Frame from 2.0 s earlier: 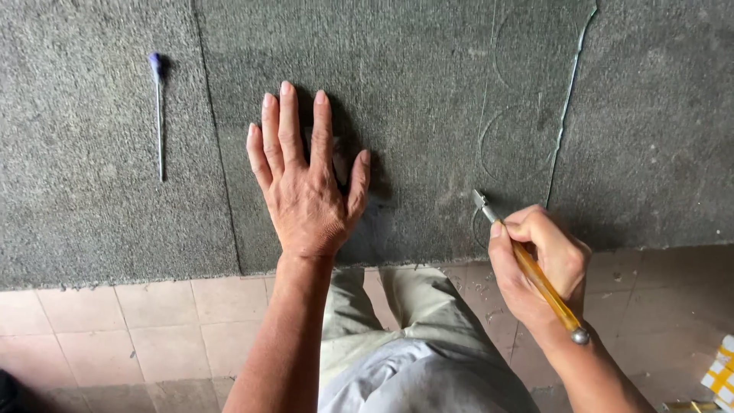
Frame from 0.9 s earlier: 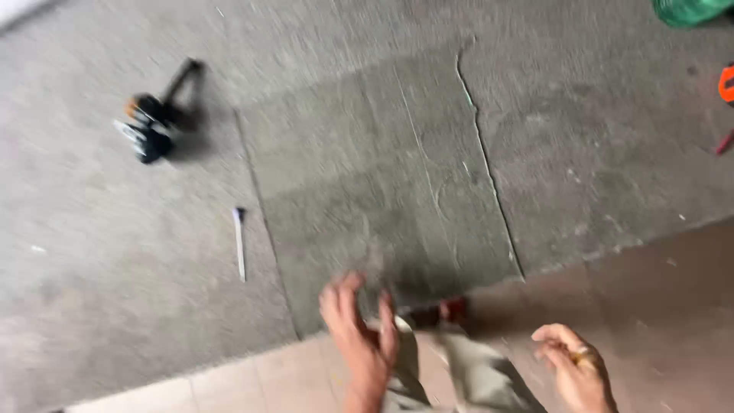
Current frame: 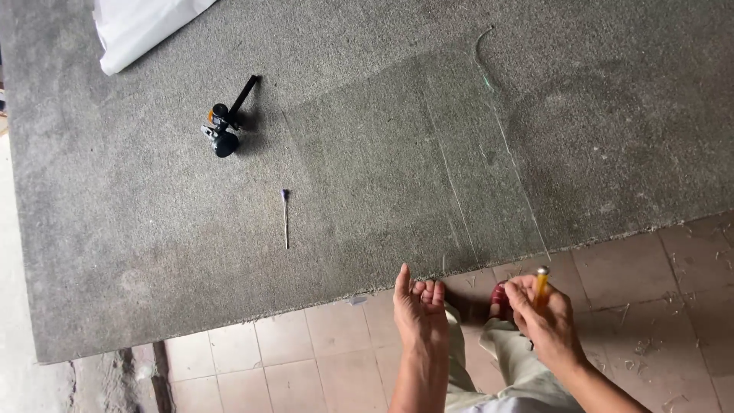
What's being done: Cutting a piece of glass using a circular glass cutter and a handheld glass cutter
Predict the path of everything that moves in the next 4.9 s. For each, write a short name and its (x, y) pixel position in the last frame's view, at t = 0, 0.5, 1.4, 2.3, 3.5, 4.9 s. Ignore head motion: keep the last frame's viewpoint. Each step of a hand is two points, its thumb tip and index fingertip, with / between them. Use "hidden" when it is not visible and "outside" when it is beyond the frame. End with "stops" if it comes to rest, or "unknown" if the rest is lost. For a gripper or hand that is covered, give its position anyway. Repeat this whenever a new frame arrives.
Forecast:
yellow-handled glass cutter: (537, 298) (518, 277) (526, 270) (561, 287) (610, 184) (552, 211)
large glass sheet: (407, 172) (407, 176) (391, 174) (426, 238) stops
left hand: (403, 265)/(407, 282) (408, 260)/(421, 271) (448, 243)/(463, 283) (514, 313)/(518, 326) (524, 245)/(535, 251) (531, 251)/(539, 253)
right hand: (510, 284)/(506, 293) (491, 256)/(493, 284) (495, 250)/(502, 279) (539, 278)/(536, 301) (587, 200)/(592, 198) (529, 229)/(540, 223)

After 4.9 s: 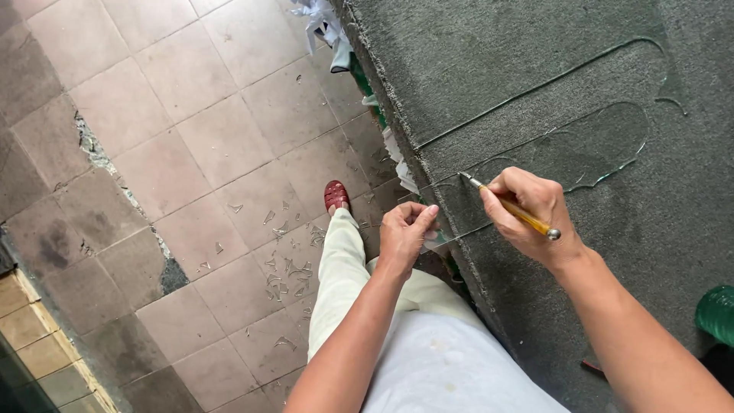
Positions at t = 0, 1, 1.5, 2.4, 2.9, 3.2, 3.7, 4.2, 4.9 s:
yellow-handled glass cutter: (510, 206) (539, 222) (517, 221) (615, 373) (590, 342) (572, 341) (545, 411) outside outside
glass strip with rounded end: (533, 172) (533, 173) (543, 174) (552, 162) stops
small round glass piece: hidden hidden hidden (558, 261) (555, 260) (568, 264) (541, 297) (526, 396) outside
left hand: (437, 206)/(433, 214) (434, 209)/(434, 211) (425, 217)/(426, 219) (526, 271)/(498, 271) (545, 243)/(560, 223) (584, 240)/(583, 227) (555, 279)/(550, 274) (537, 393)/(533, 385) outside
right hand: (483, 191)/(494, 199) (515, 205)/(505, 197) (533, 224)/(510, 175) (598, 340)/(598, 341) (577, 312)/(579, 320) (560, 316)/(562, 326) (530, 396)/(513, 379) outside outside

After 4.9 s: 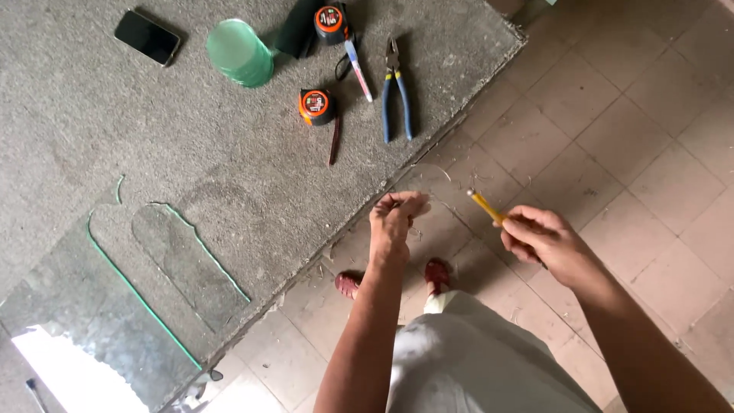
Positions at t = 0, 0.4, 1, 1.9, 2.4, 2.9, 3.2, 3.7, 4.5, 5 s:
yellow-handled glass cutter: (505, 223) (450, 199) (374, 214) (283, 147) stops
blue-handled pliers: (396, 86) (396, 86) (396, 86) (404, 90) (408, 245) (376, 273) (375, 270) (384, 274) stops
small round glass piece: (427, 195) (402, 214) (333, 230) (304, 230) (312, 226) (320, 225) stops
left hand: (421, 198)/(420, 201) (395, 214)/(395, 214) (316, 234)/(325, 233) (299, 235)/(288, 225) (311, 225)/(292, 206) (322, 230)/(297, 213) stops
right hand: (505, 228)/(501, 239) (463, 206)/(458, 206) (385, 219)/(387, 212) (400, 116)/(424, 93) (416, 247)/(419, 252) (394, 292)/(386, 284) (390, 287)/(388, 286) (398, 291)/(395, 291) stops

